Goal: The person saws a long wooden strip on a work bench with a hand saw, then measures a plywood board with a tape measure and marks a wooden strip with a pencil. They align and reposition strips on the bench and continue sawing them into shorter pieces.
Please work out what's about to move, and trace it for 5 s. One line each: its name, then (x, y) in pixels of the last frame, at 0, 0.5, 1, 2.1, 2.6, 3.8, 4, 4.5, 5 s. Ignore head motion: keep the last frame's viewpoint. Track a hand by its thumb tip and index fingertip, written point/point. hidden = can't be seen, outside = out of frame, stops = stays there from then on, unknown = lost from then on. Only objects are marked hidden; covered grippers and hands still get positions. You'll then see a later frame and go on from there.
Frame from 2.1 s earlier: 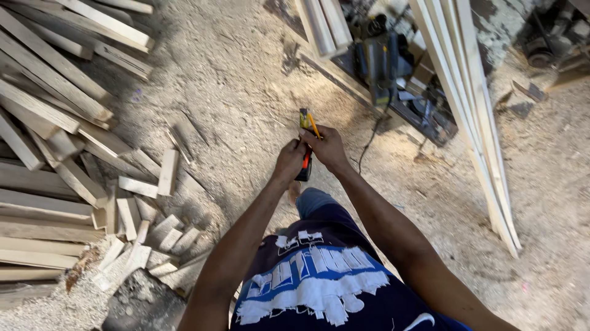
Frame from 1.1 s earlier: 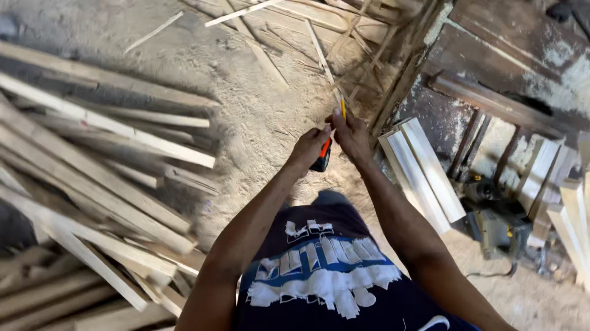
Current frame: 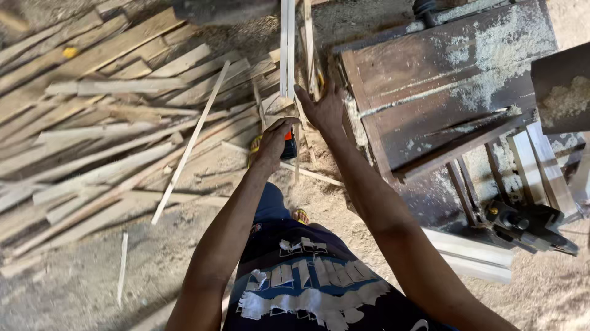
tape measure: (289, 145) (263, 71) (262, 64) outside outside outside outside outside outside
yellow pencil: (321, 81) (305, 10) (297, 23) outside outside outside outside outside outside
pale wooden strip: (309, 37) (309, 37) (307, 60) (408, 247) outside outside outside outside outside
pair of pale wooden strips: (288, 46) (288, 46) (294, 36) (451, 313) outside outside outside outside outside
left hand: (290, 124)/(296, 123) (263, 49)/(271, 53) (266, 41)/(272, 48) outside outside outside outside outside outside
right hand: (294, 87)/(330, 69) (268, 21)/(321, 10) (274, 26)/(298, 29) outside outside outside outside outside outside

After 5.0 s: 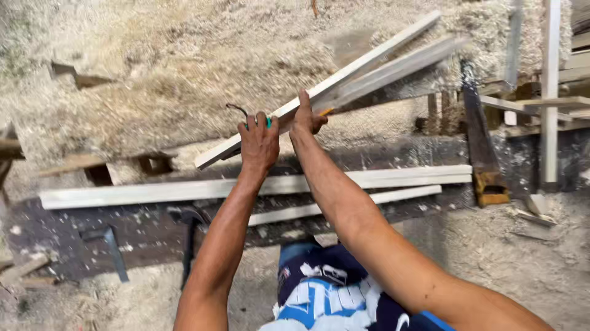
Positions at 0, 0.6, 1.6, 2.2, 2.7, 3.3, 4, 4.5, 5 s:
tape measure: (265, 122) (241, 106) (339, 212) (325, 221) (388, 190) (425, 195) (425, 192) (320, 205) (279, 212)
yellow pencil: (324, 112) (314, 101) (388, 206) (409, 197) (538, 178) (578, 124) (560, 137) (449, 186) (400, 198)
pale wooden strip: (323, 103) (320, 95) (433, 165) (360, 181) (423, 144) (461, 149) (462, 165) (390, 196) (334, 211)
pair of pale wooden strips: (324, 90) (307, 78) (330, 98) stops
short thin wooden strip: (346, 204) (346, 204) (346, 204) (366, 196) (475, 142) (584, 112) (570, 130) (567, 164) (567, 164)
left hand: (271, 132)/(271, 118) (251, 116)/(259, 98) (353, 233)/(348, 220) (346, 231)/(337, 216) (410, 200)/(399, 186) (448, 206)/(432, 193) (443, 208)/(431, 196) (330, 216)/(326, 215) (287, 214)/(288, 214)
right hand: (302, 84)/(321, 110) (294, 87)/(298, 99) (389, 209)/(386, 192) (419, 194)/(416, 187) (544, 178)/(549, 169) (567, 117)/(586, 121) (558, 129)/(589, 118) (453, 177)/(457, 177) (395, 200)/(402, 185)

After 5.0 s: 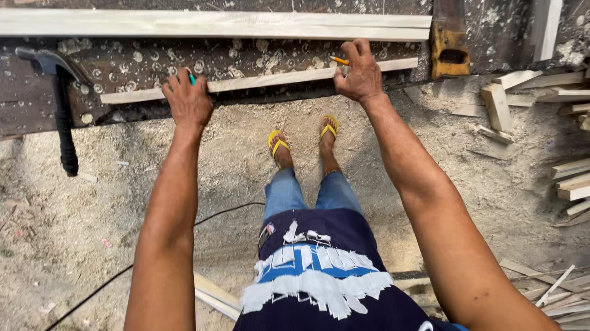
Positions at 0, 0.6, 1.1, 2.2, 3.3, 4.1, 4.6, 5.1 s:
tape measure: (191, 79) (199, 75) (141, 77) (333, 95) (286, 74) (278, 76) stops
yellow pencil: (340, 61) (301, 27) (167, 25) (408, 89) (404, 77) (316, 94) (313, 95) (312, 97)
pair of long white wooden strips: (212, 25) (222, 20) (94, 19) (117, 35) stops
left hand: (203, 84)/(205, 85) (230, 84)/(214, 65) (171, 78)/(151, 64) (346, 100)/(328, 89) (289, 76)/(281, 72) (270, 71)/(265, 73) (271, 74)/(266, 77) (272, 70)/(263, 71)
right hand: (335, 65)/(344, 40) (297, 37)/(299, 11) (164, 32)/outside (386, 90)/(386, 94) (406, 56)/(386, 61) (294, 82)/(299, 80) stops

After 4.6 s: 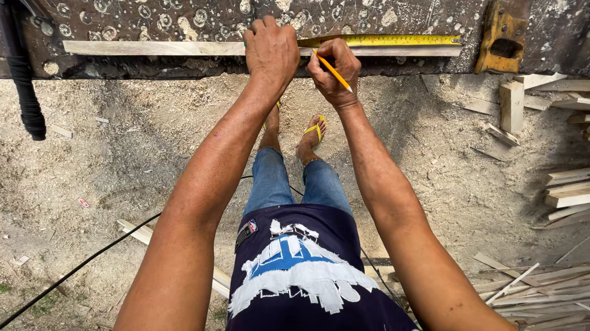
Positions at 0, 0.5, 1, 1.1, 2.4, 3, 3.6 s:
tape measure: (295, 43) (297, 42) (297, 42) (297, 42) (267, 13) (224, 15) (174, 18)
yellow pencil: (333, 72) (330, 75) (329, 75) (328, 75) (401, 16) outside outside
pale wooden strip: (262, 49) (261, 49) (262, 50) (262, 50) (263, 50) (262, 50) (305, 54)
left hand: (285, 39)/(278, 41) (286, 34)/(276, 33) (285, 31)/(277, 25) (285, 32)/(277, 27) (276, 16)/(267, 9) (221, 8)/outside (307, 59)/(307, 54)
right hand: (313, 51)/(321, 52) (316, 53)/(321, 52) (317, 55)/(322, 53) (317, 55)/(322, 53) (395, 29)/(393, 31) (244, 6)/outside (481, 77)/(505, 39)

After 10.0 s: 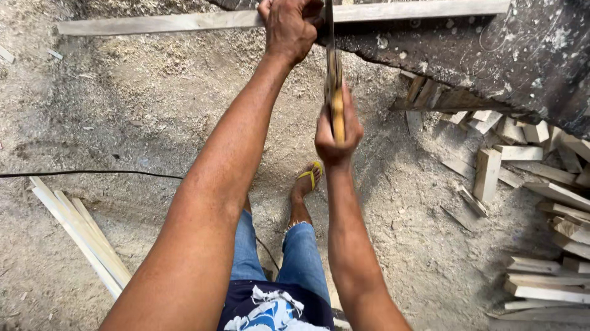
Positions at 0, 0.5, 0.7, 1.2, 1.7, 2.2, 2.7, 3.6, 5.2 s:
hand saw with yellow handle: (334, 74) (334, 73) (331, 92) (338, 86) (350, 50) (353, 109) (349, 94) (344, 45) (352, 101)
pale wooden strip: (281, 17) (214, 25) (358, 60) (370, 52) (292, 23) (294, 22) (292, 21) (284, 21) (286, 27)
left hand: (320, 12)/(321, 10) (311, 31)/(316, 37) (319, 56)/(328, 42) (322, 58)/(322, 46) (315, 13)/(322, 4) (322, 12)/(326, 13) (318, 14)/(322, 12) (314, 15)/(323, 6) (316, 15)/(322, 7)
right hand: (330, 117)/(346, 94) (326, 103)/(344, 75) (324, 131)/(341, 104) (337, 127)/(352, 100) (345, 79)/(362, 48) (353, 154)/(368, 129) (350, 137)/(363, 112) (344, 91)/(357, 62) (354, 139)/(365, 108)

